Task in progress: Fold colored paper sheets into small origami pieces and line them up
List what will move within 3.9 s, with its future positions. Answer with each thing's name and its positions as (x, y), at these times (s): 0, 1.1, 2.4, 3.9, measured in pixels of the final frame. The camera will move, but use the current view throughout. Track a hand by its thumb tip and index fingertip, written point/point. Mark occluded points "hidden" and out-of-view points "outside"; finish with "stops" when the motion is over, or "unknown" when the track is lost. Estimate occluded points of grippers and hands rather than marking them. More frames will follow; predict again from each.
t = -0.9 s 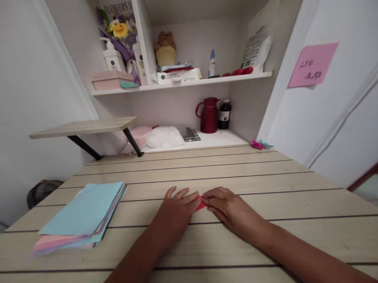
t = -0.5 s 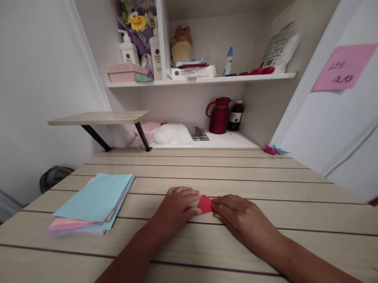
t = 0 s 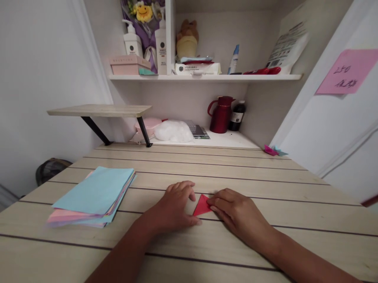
red folded origami paper: (203, 206) (202, 195) (214, 186) (221, 191)
left hand: (197, 224)/(195, 204) (190, 208)/(203, 206) (201, 206)/(222, 200) (215, 189)/(215, 190)
right hand: (214, 206)/(208, 208) (213, 205)/(208, 205) (217, 190)/(223, 196) (222, 197)/(218, 175)

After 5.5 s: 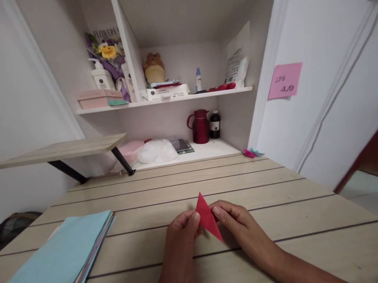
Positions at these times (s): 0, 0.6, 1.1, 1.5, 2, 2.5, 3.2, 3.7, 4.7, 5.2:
red folded origami paper: (207, 217) (207, 214) (208, 215) (214, 219) (213, 227) (207, 227) (210, 233) (214, 241) (219, 242) (217, 240)
left hand: (202, 212)/(204, 219) (201, 210)/(207, 213) (201, 210)/(206, 211) (207, 215)/(211, 215) (203, 221)/(206, 216) (190, 220)/(194, 211) (196, 234)/(204, 231) (201, 241)/(207, 243) (211, 253)/(213, 256) (209, 239)/(212, 249)
right hand: (214, 208)/(208, 224) (215, 217)/(205, 214) (215, 215)/(205, 215) (215, 221)/(208, 219) (211, 222)/(217, 225) (217, 222)/(216, 222) (218, 227)/(213, 228) (229, 252)/(215, 237) (227, 249)/(221, 242) (224, 233)/(222, 239)

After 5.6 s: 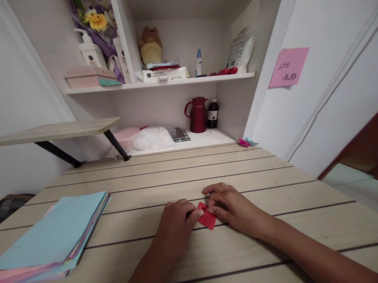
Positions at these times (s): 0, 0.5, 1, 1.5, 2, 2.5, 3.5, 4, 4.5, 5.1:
red folded origami paper: (206, 217) (204, 216) (204, 217) (203, 218) (204, 218) (205, 220) (202, 217) (195, 223) (195, 216) (190, 196)
left hand: (201, 212)/(201, 223) (196, 217)/(202, 221) (194, 213)/(197, 218) (192, 212)/(193, 215) (194, 212)/(194, 215) (202, 223)/(205, 199) (203, 250)/(197, 215) (181, 235)/(183, 216) (176, 184)/(181, 188) (187, 202)/(193, 198)
right hand: (213, 209)/(213, 214) (210, 211)/(210, 214) (208, 205)/(208, 213) (204, 208)/(206, 209) (207, 207)/(199, 203) (204, 208)/(196, 206) (218, 238)/(204, 212) (201, 216)/(198, 208) (201, 210)/(200, 208) (196, 195)/(197, 193)

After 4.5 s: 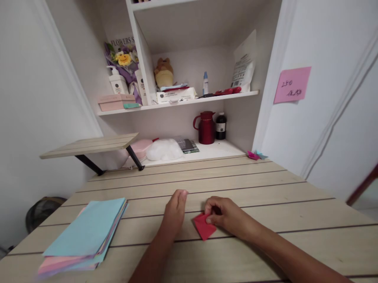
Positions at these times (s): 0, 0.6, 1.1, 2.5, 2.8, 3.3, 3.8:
red folded origami paper: (204, 226) (199, 206) (199, 199) (201, 211) (202, 212) stops
left hand: (186, 195)/(190, 199) (197, 213)/(202, 209) (197, 208)/(190, 192) (193, 213)/(195, 223) (198, 219)/(199, 224) (196, 217)/(200, 219) (199, 221)/(204, 224)
right hand: (210, 221)/(209, 219) (204, 206)/(206, 204) (207, 199)/(211, 202) (208, 212)/(204, 213) (209, 215)/(205, 218) (208, 216)/(208, 216) (211, 219)/(209, 220)

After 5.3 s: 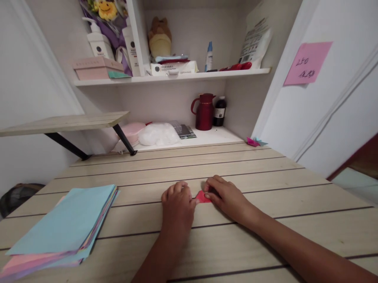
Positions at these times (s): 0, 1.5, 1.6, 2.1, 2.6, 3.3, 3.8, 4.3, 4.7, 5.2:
red folded origami paper: (202, 197) (200, 195) (199, 195) (196, 193) (196, 195) (200, 189) (203, 190) (202, 189) (208, 196) (209, 198)
left hand: (192, 199)/(192, 202) (198, 218)/(198, 194) (196, 215)/(197, 194) (183, 206)/(187, 196) (191, 205)/(192, 201) (193, 192)/(195, 186) (202, 193)/(202, 194) (201, 188)/(201, 195) (204, 194)/(201, 206) (205, 195)/(206, 205)
right hand: (210, 194)/(207, 194) (210, 205)/(206, 205) (210, 203)/(205, 205) (210, 194)/(207, 201) (208, 196)/(199, 193) (201, 192)/(198, 196) (201, 192)/(204, 202) (218, 180)/(205, 171) (213, 193)/(202, 192) (213, 192)/(202, 193)

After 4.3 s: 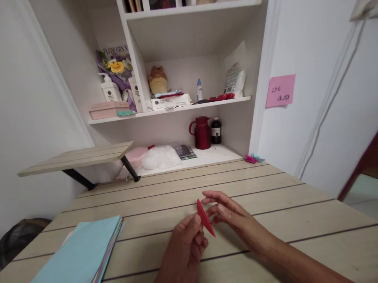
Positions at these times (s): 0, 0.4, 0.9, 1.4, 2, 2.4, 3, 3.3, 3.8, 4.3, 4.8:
red folded origami paper: (204, 217) (210, 224) (212, 226) (215, 226) (214, 224) (216, 227) (213, 239) (211, 238) (208, 236) (198, 222) (206, 227)
left hand: (203, 216)/(204, 223) (206, 222)/(206, 235) (208, 223)/(210, 234) (210, 224)/(209, 236) (209, 223)/(212, 219) (209, 223)/(216, 223) (204, 218)/(214, 229) (209, 219)/(214, 231) (206, 219)/(210, 228) (196, 215)/(196, 213) (204, 217)/(204, 218)
right hand: (218, 207)/(206, 197) (213, 221)/(204, 220) (213, 220)/(204, 222) (214, 219)/(206, 220) (217, 224)/(213, 223) (217, 224)/(213, 215) (220, 229)/(213, 235) (218, 227)/(208, 230) (218, 232)/(208, 236) (212, 217)/(206, 211) (216, 213)/(211, 240)

